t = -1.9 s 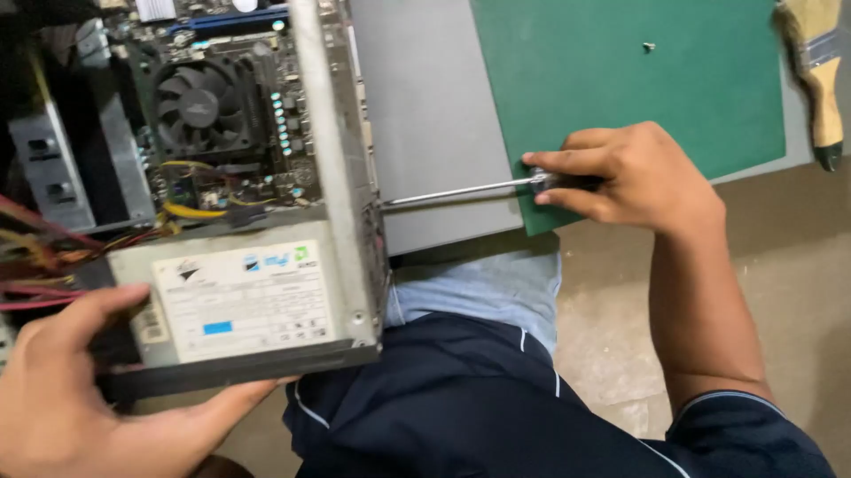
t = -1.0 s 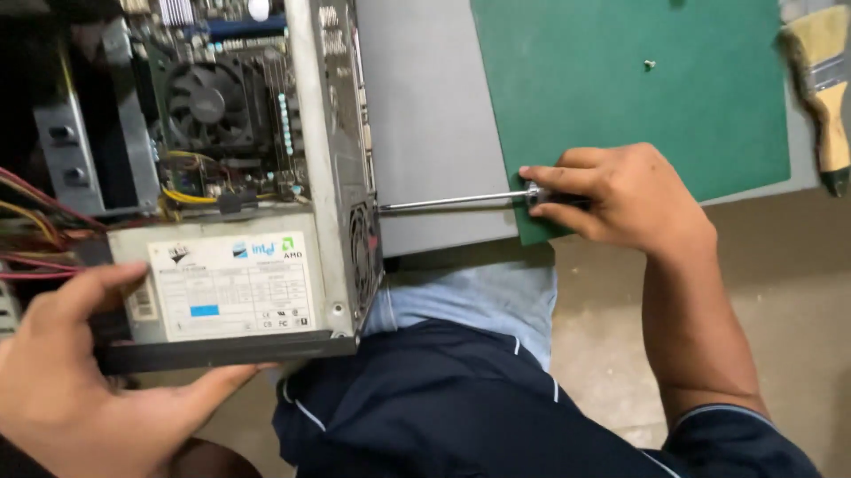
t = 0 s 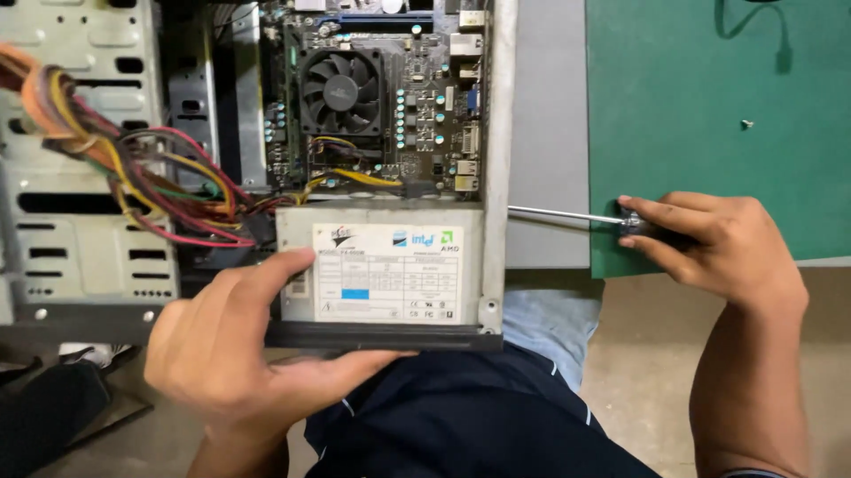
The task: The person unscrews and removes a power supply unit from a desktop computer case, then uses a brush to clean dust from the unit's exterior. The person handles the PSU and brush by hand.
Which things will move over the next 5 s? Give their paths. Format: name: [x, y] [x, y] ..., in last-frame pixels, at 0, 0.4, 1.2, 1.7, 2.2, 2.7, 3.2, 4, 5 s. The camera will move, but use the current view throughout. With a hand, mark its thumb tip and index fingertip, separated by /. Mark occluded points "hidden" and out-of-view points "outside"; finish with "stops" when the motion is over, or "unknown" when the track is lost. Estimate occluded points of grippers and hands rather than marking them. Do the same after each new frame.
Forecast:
screwdriver with clear black handle: [612, 220] [612, 218] [623, 201] [625, 215] [625, 216] [624, 215] [620, 210] [617, 220] [620, 222]
left hand: [423, 344]/[299, 259] [411, 348]/[303, 259] [406, 345]/[306, 264] [396, 353]/[305, 268] [392, 351]/[304, 273] [393, 352]/[305, 274] [434, 404]/[292, 199] [406, 389]/[296, 218] [404, 373]/[294, 216]
right hand: [626, 240]/[624, 202] [629, 243]/[619, 196] [648, 214]/[645, 189] [623, 251]/[659, 155] [633, 244]/[649, 168] [627, 244]/[642, 158] [628, 243]/[627, 173] [644, 234]/[620, 196] [637, 246]/[651, 220]

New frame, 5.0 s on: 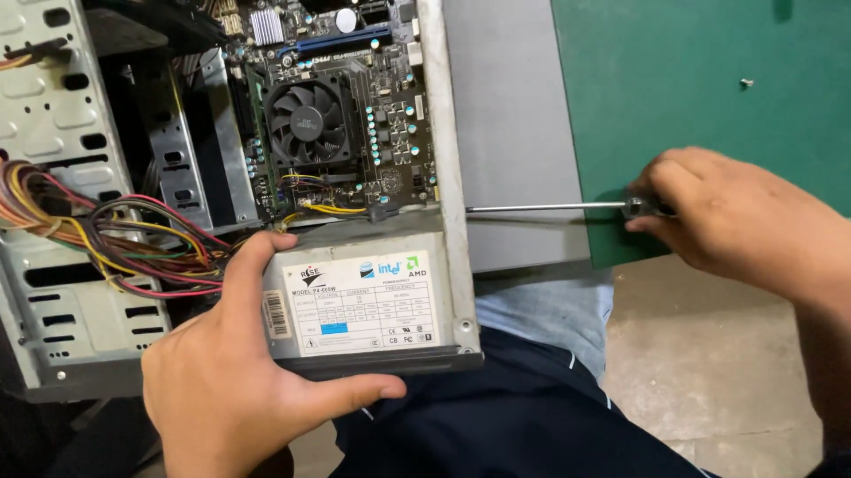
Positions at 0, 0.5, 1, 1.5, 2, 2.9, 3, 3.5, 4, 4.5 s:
screwdriver with clear black handle: [612, 206] [607, 197] [605, 205] [607, 202] [605, 196] [673, 138] [675, 123] [691, 114] stops
yellow and black power cable with connector: [338, 210] [338, 210] [362, 222] [360, 172] stops
left hand: [398, 388]/[274, 247] [397, 388]/[275, 249] [368, 321]/[302, 234] [364, 327]/[292, 248] [367, 327]/[287, 249] [371, 328]/[286, 250] stops
right hand: [637, 227]/[650, 198] [637, 198]/[635, 184] [664, 214]/[634, 187] [642, 218]/[636, 193] [635, 207]/[628, 182] [674, 157]/[691, 126] [677, 142]/[698, 116] [476, 212]/[472, 213] [469, 217]/[466, 215] [478, 222]/[470, 201]

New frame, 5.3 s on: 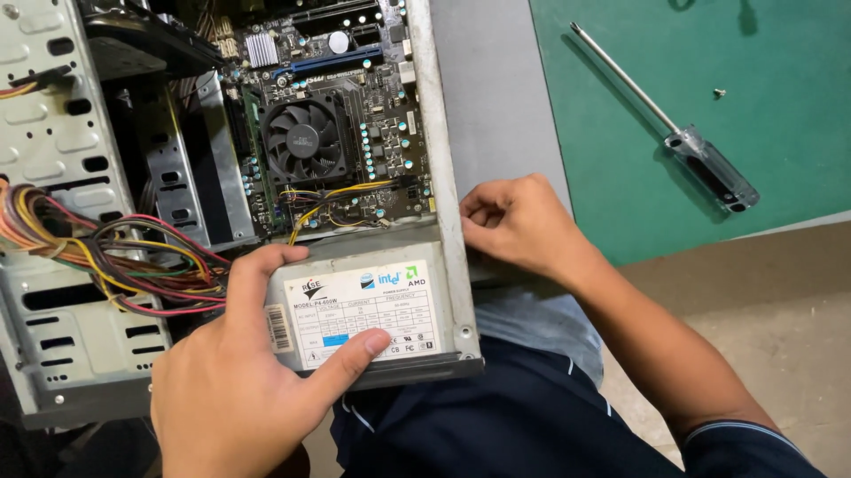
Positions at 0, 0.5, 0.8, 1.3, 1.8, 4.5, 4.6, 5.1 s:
screwdriver with clear black handle: [668, 121] [668, 121] [668, 121] [668, 121] [668, 121] [668, 121] [668, 121] [736, 140]
right hand: [459, 224]/[464, 225] [547, 192]/[541, 179] [764, 91]/[779, 84] [724, 93]/[729, 88] [728, 96]/[729, 85] [774, 98]/[776, 70] [728, 139]/[753, 91] [746, 205]/[783, 169]

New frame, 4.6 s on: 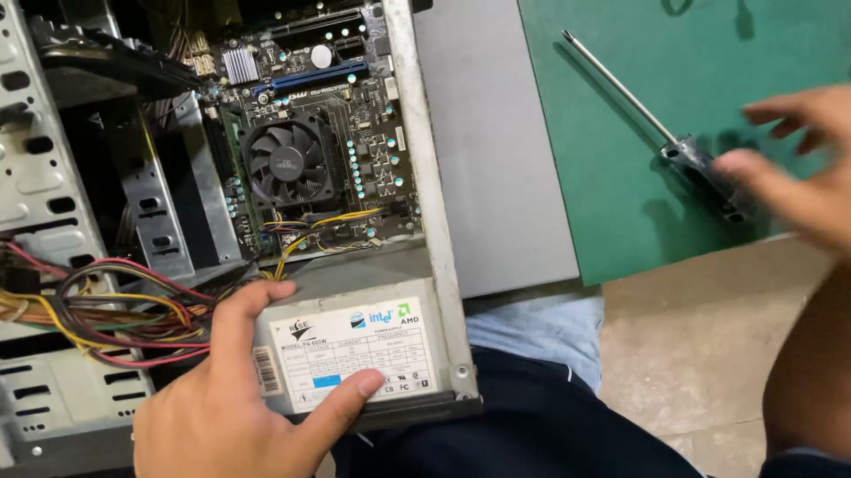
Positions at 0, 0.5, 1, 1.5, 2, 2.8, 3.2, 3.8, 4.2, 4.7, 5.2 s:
screwdriver with clear black handle: [662, 130] [726, 154] [598, 271] [588, 260] [588, 253] [583, 235] [583, 236] [582, 236] [583, 243] [582, 237] [585, 245]
left hand: [373, 373]/[272, 292] [368, 375]/[269, 302] [359, 372]/[264, 297] [359, 376]/[263, 298] [362, 375]/[266, 299] [361, 378]/[266, 301] [358, 379]/[266, 304] stops
right hand: [718, 153]/[743, 104] [736, 221]/[773, 184] [639, 304]/[631, 261] [629, 290]/[618, 249] [630, 282]/[617, 241] [622, 241]/[620, 219] [617, 248]/[614, 207] [616, 244]/[618, 216] [584, 282]/[610, 203] [597, 251]/[604, 205] [626, 232]/[628, 236]

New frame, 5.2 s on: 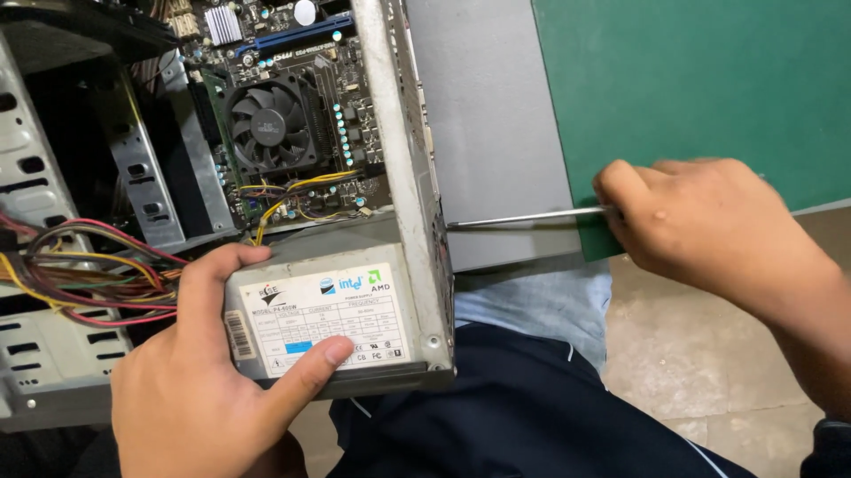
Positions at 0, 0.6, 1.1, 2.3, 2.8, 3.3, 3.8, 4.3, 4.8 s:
right hand: [638, 196]/[639, 200] [636, 203]/[652, 201] [633, 214]/[604, 197] [635, 230]/[602, 171] [613, 232]/[637, 189] [616, 211]/[648, 192] [605, 213]/[646, 182] [632, 192]/[641, 176] [659, 195]/[632, 191]

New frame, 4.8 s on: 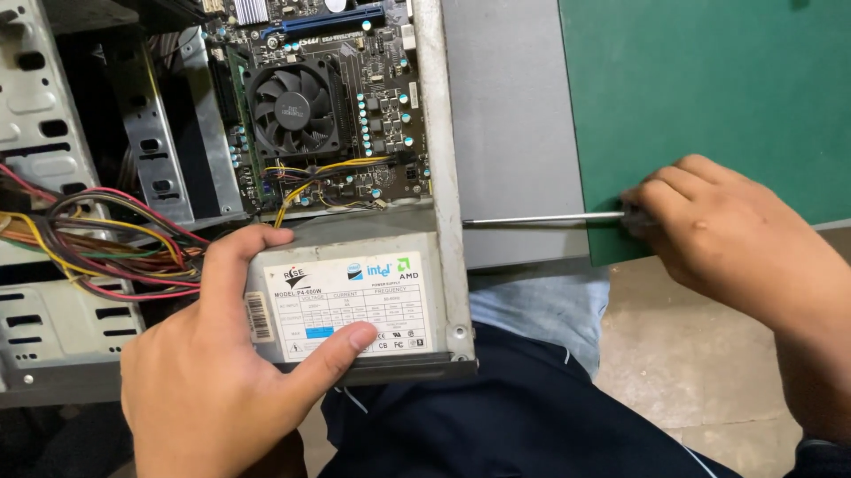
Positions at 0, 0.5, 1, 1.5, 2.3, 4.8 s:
screwdriver with clear black handle: [609, 215] [608, 207] [606, 203] [609, 190] [700, 108] [721, 121]
right hand: [669, 204]/[644, 198] [670, 222]/[606, 181] [624, 220]/[611, 201] [636, 188]/[599, 189] [705, 128]/[703, 99] [762, 194]/[796, 115]

